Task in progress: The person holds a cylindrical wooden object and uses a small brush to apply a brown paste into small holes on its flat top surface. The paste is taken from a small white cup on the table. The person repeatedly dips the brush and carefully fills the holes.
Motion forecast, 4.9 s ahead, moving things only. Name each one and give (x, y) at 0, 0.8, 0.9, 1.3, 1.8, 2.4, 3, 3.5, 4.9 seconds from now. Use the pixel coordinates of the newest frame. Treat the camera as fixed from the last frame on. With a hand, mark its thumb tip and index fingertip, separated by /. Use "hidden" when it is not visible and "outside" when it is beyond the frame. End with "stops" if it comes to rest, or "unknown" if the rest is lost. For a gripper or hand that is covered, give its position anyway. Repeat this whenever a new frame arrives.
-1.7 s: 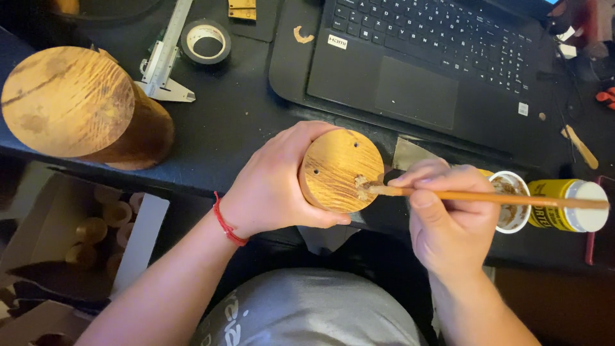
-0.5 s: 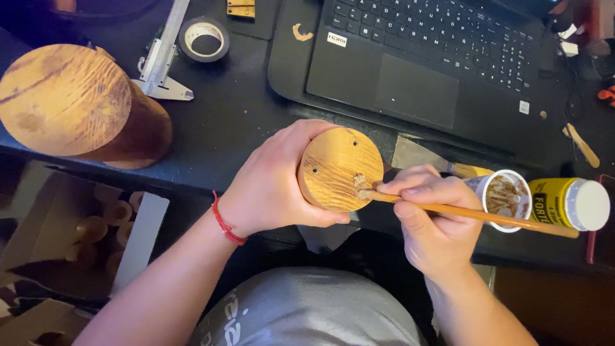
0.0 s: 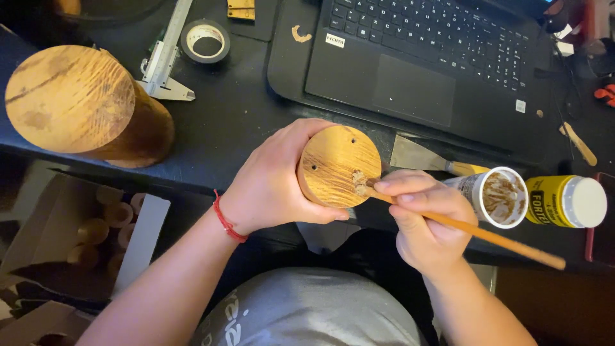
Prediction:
long thin orange wooden brush: (463, 228) (485, 207) (484, 208) (479, 180) (468, 178) (485, 161) (488, 216) (468, 187) (481, 264)
right hand: (396, 207)/(405, 202) (404, 195)/(410, 195) (401, 192)/(408, 194) (383, 185)/(392, 192) (362, 191)/(387, 203) (372, 185)/(374, 191) (411, 207)/(414, 198) (400, 191)/(401, 188) (391, 211)/(399, 220)

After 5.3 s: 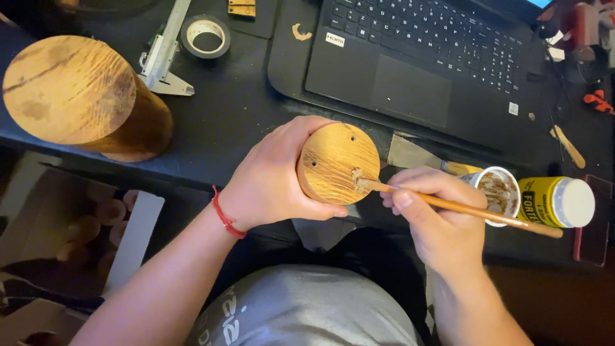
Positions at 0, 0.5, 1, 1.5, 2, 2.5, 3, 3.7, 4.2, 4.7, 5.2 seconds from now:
long thin orange wooden brush: (459, 208) (459, 206) (462, 198) (458, 201) (449, 205) (469, 215) (458, 214) (451, 207) (464, 195) (448, 189) (424, 204)
right hand: (397, 192)/(393, 195) (390, 199)/(391, 191) (396, 193)/(398, 196) (406, 181)/(398, 222) (405, 182)/(391, 218) (415, 187)/(417, 206) (411, 188)/(402, 208) (397, 182)/(398, 180) (420, 173)/(412, 179) (393, 153)/(398, 151) (379, 164)/(386, 159)

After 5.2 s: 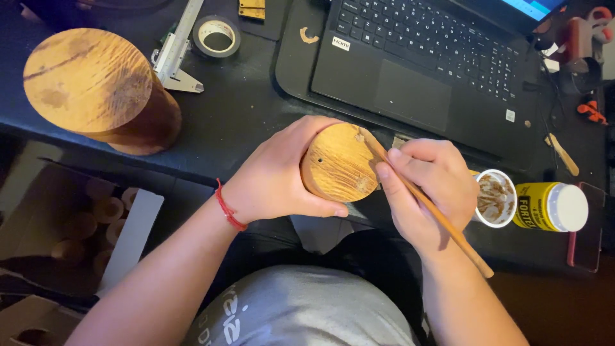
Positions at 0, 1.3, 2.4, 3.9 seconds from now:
long thin orange wooden brush: (426, 202) (455, 197) (482, 113) (472, 156)
right hand: (383, 163)/(390, 158) (412, 167)/(405, 148) (392, 119)/(384, 131) (409, 150)/(409, 142)

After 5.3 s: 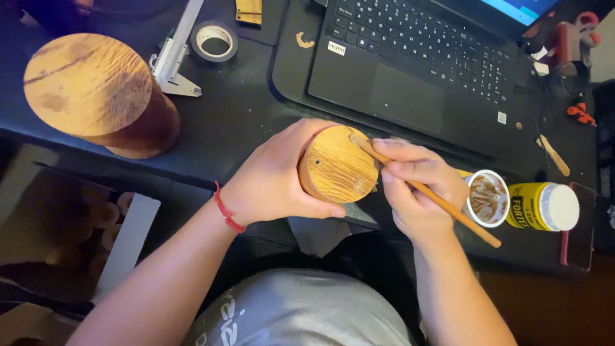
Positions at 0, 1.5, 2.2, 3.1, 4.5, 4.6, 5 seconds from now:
wooden cylinder with small holes: (339, 164) (334, 153) stops
long thin orange wooden brush: (426, 190) (444, 141) (436, 136) (432, 125) (430, 125) (429, 129) (428, 150)
left hand: (341, 214)/(342, 134) (342, 209)/(333, 110) (340, 203)/(336, 112) stops
right hand: (385, 167)/(390, 169) (421, 148)/(418, 140) (419, 143)/(413, 140) (403, 139)/(418, 139) (410, 135)/(410, 135) (409, 137)/(410, 140) (398, 155)/(407, 151)

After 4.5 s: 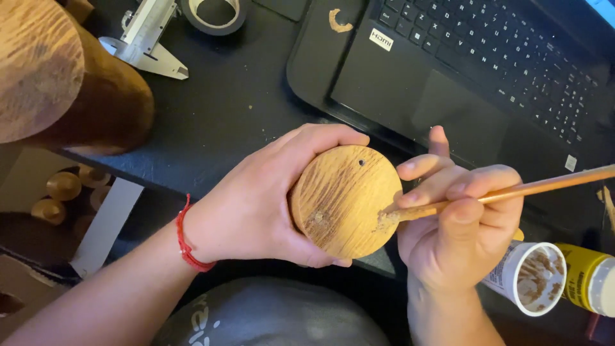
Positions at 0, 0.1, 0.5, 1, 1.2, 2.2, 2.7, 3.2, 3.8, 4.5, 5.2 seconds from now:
long thin orange wooden brush: (502, 194) (498, 199) (493, 239) (498, 190) (496, 180) (495, 202) (498, 203) (505, 252) (509, 261) (512, 244) (536, 292)
right hand: (466, 203)/(463, 196) (465, 208)/(460, 202) (443, 235)/(455, 224) (469, 209)/(441, 200) (479, 201)/(438, 206) (431, 201)/(439, 212) (438, 216)/(443, 203) (444, 248)/(452, 232) (450, 259)/(468, 244) (453, 234)/(456, 224) (474, 273)/(460, 245)

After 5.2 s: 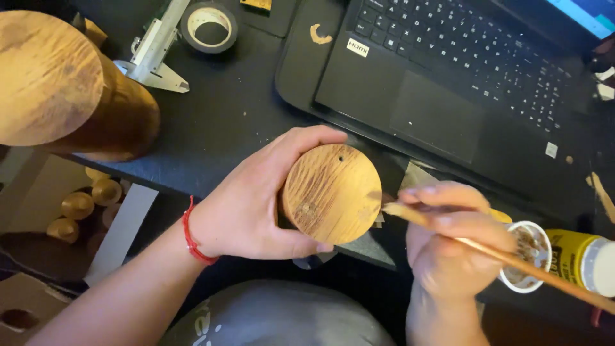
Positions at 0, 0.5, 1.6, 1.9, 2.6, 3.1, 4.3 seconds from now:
long thin orange wooden brush: (500, 256) (479, 273) (466, 269) (512, 230) (493, 294) (479, 245) (526, 129)
left hand: (326, 246)/(341, 140) (321, 246)/(340, 146) (323, 248)/(338, 146) (325, 250)/(339, 148) (326, 253)/(338, 148) (322, 252)/(339, 154) (324, 254)/(346, 159)
right hand: (445, 243)/(435, 222) (415, 239)/(416, 235) (403, 241)/(404, 242) (469, 221)/(440, 218) (441, 255)/(444, 227) (580, 297)/(581, 209) (490, 164)/outside

